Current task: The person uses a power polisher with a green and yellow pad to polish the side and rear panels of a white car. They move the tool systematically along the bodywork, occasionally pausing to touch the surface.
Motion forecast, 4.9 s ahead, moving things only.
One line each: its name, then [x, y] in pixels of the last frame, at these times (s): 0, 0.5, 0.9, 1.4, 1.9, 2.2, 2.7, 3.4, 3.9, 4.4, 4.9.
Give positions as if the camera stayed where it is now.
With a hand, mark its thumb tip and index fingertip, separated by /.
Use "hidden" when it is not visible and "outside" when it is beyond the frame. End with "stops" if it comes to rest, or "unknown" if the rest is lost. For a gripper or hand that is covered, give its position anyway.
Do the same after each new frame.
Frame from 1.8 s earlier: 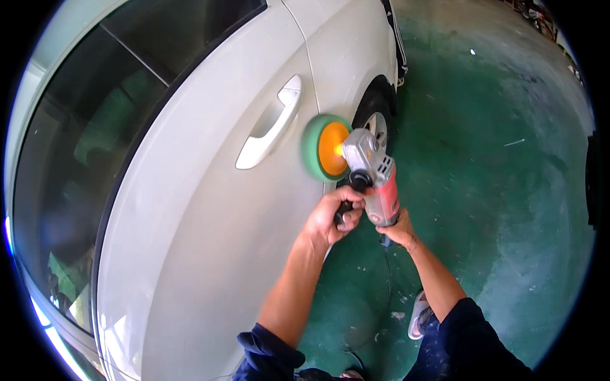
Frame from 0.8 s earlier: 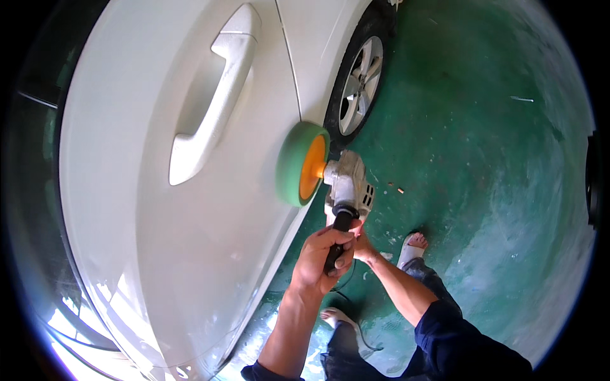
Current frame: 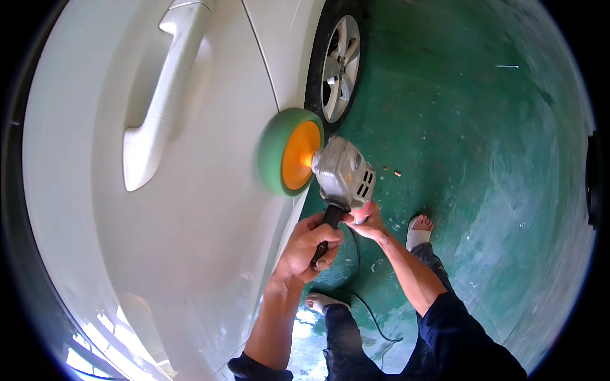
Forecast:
red and silver power polisher with green and yellow pad: [338, 171] [356, 181] [366, 176] [384, 138] [303, 266] [283, 316] [327, 354] [319, 352] [328, 353] stops
left hand: [334, 236]/[345, 225] [366, 218]/[363, 205] [380, 208]/[368, 188] [381, 179]/[375, 163] [325, 295]/[313, 279] [312, 346]/[299, 332] outside outside outside outside outside
right hand: [338, 219]/[340, 206] [398, 167]/[402, 155] [420, 141]/[427, 130] [428, 122]/[435, 109] [335, 240]/[335, 225] [323, 285]/[314, 269] [285, 119]/[295, 152] [290, 162]/[300, 185] [290, 141]/[299, 169] [295, 153]/[304, 176] [289, 148]/[300, 176]

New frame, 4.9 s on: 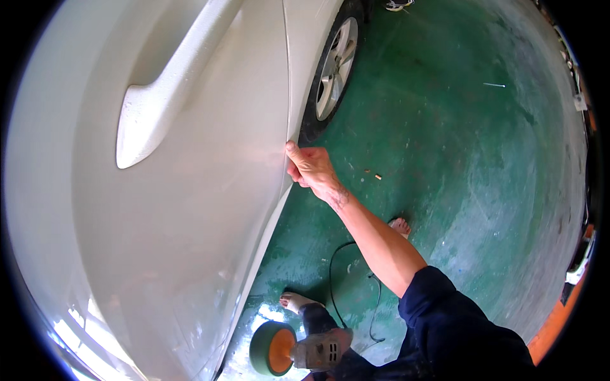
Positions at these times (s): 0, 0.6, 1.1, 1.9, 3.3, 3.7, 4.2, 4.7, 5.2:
red and silver power polisher with green and yellow pad: [314, 350] [318, 348] [314, 350] [317, 349] [239, 257] [253, 307] [231, 357] [337, 199] [383, 239]
left hand: outside outside outside outside outside/[233, 365] outside/[235, 379] outside [327, 340]/[338, 311] [374, 360]/[389, 327]
right hand: [287, 142]/[294, 171] [298, 170]/[287, 130] [299, 184]/[292, 147] [287, 133]/[295, 165] [323, 283]/[330, 272] [288, 315]/[289, 296] [278, 339]/[273, 325] [444, 238]/[445, 212] [500, 259]/[502, 233]

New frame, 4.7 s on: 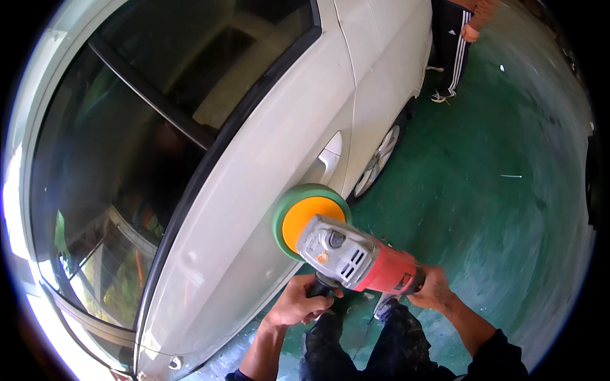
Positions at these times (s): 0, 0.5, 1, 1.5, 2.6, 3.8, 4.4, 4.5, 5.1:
red and silver power polisher with green and yellow pad: [348, 255] [364, 278] [395, 236] [368, 268] [375, 185] [321, 263] [387, 112] [391, 111] [378, 181]
left hand: [329, 304]/[335, 296] [343, 320]/[352, 309] [385, 286]/[390, 269] [376, 307]/[378, 280] [378, 235]/[379, 219] [325, 306]/[334, 284] [396, 130]/[398, 129] [399, 130]/[400, 130] [398, 204]/[394, 200]
right hand: [399, 288]/[403, 275] [433, 311]/[438, 296] [458, 259]/[455, 240] [438, 269]/[435, 254] [431, 223]/[426, 202] [380, 270]/[376, 253] [440, 172]/[440, 163] [439, 173]/[440, 164] [411, 217]/[410, 203]

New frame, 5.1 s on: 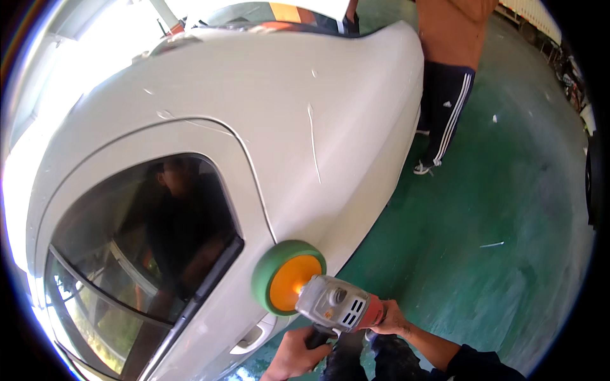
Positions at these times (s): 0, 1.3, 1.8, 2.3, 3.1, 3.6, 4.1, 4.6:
red and silver power polisher with green and yellow pad: [332, 302] [294, 178] [276, 155] [230, 148] [134, 69] [335, 39] [29, 195] hidden
left hand: [331, 345]/[333, 336] [251, 246]/[220, 241] [177, 189]/[165, 186] [133, 186]/[127, 197] [78, 120]/[74, 126] [240, 48]/[235, 58] [25, 220]/[27, 228] unknown
right hand: [363, 321]/[365, 308] [338, 260]/[346, 248] [336, 276]/[342, 262] [294, 287]/[293, 270] [209, 283]/[262, 267] [427, 194]/[428, 200] [86, 351]/[103, 341] unknown

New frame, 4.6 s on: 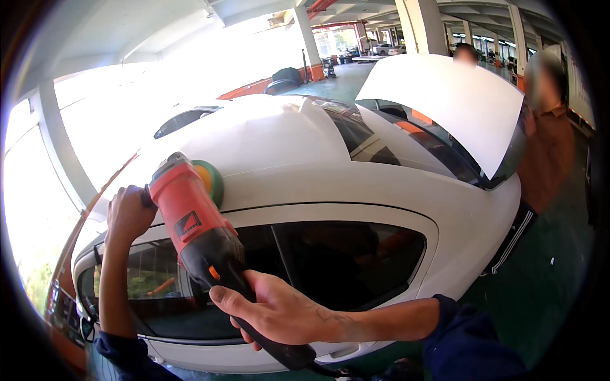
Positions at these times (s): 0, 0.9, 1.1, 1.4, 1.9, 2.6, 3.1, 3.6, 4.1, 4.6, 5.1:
red and silver power polisher with green and yellow pad: [186, 208] [372, 189] [276, 205] [174, 235] [250, 233] [302, 224] [125, 250] [135, 215] [254, 195] [171, 233] [115, 248]
left hand: [155, 200]/[148, 204] [306, 176]/[297, 172] [220, 200]/[215, 198] [152, 227]/[146, 226] [209, 229]/[196, 224] [247, 217]/[242, 218] [113, 248]/[108, 249] [126, 210]/[122, 213] [217, 178]/[210, 177] [148, 221]/[144, 220] [103, 246]/[100, 248]
right hand: [215, 291]/[226, 302] [402, 294]/[385, 301] [306, 322]/[305, 319] [211, 326]/[223, 318] [290, 335]/[293, 330] [335, 333]/[331, 330] [150, 314]/[171, 309] [134, 283]/[152, 296] [270, 312]/[269, 320] [198, 324]/[208, 314] [134, 300]/[151, 296]

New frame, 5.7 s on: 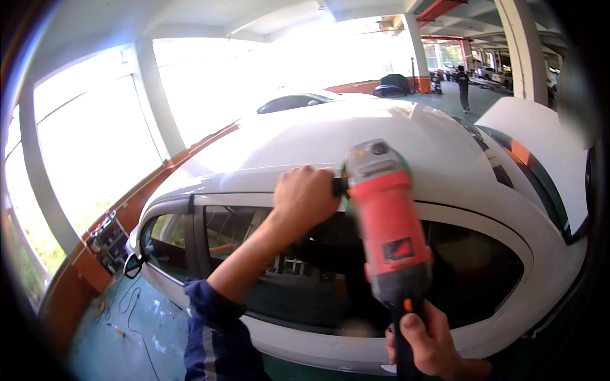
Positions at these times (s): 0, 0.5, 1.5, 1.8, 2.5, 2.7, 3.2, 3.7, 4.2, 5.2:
red and silver power polisher with green and yellow pad: [384, 205] [253, 204] [365, 174] [448, 187] [476, 223] [374, 217] [305, 206] [468, 231] [533, 285] [496, 289]
left hand: [331, 190]/[328, 187] [231, 201]/[224, 200] [313, 165]/[302, 164] [385, 169]/[373, 167] [425, 209]/[416, 205] [356, 212]/[346, 206] [275, 198]/[265, 196] [425, 221]/[415, 213] [515, 264]/[514, 268] [474, 288]/[474, 291]
right hand: [401, 322]/[393, 312] [274, 279]/[286, 280] [413, 243]/[403, 283] [497, 268]/[477, 293] [481, 311]/[466, 316] [421, 312]/[418, 310] [333, 287]/[347, 290] [475, 321]/[463, 327] [511, 352]/[492, 355] [469, 366]/[474, 358]

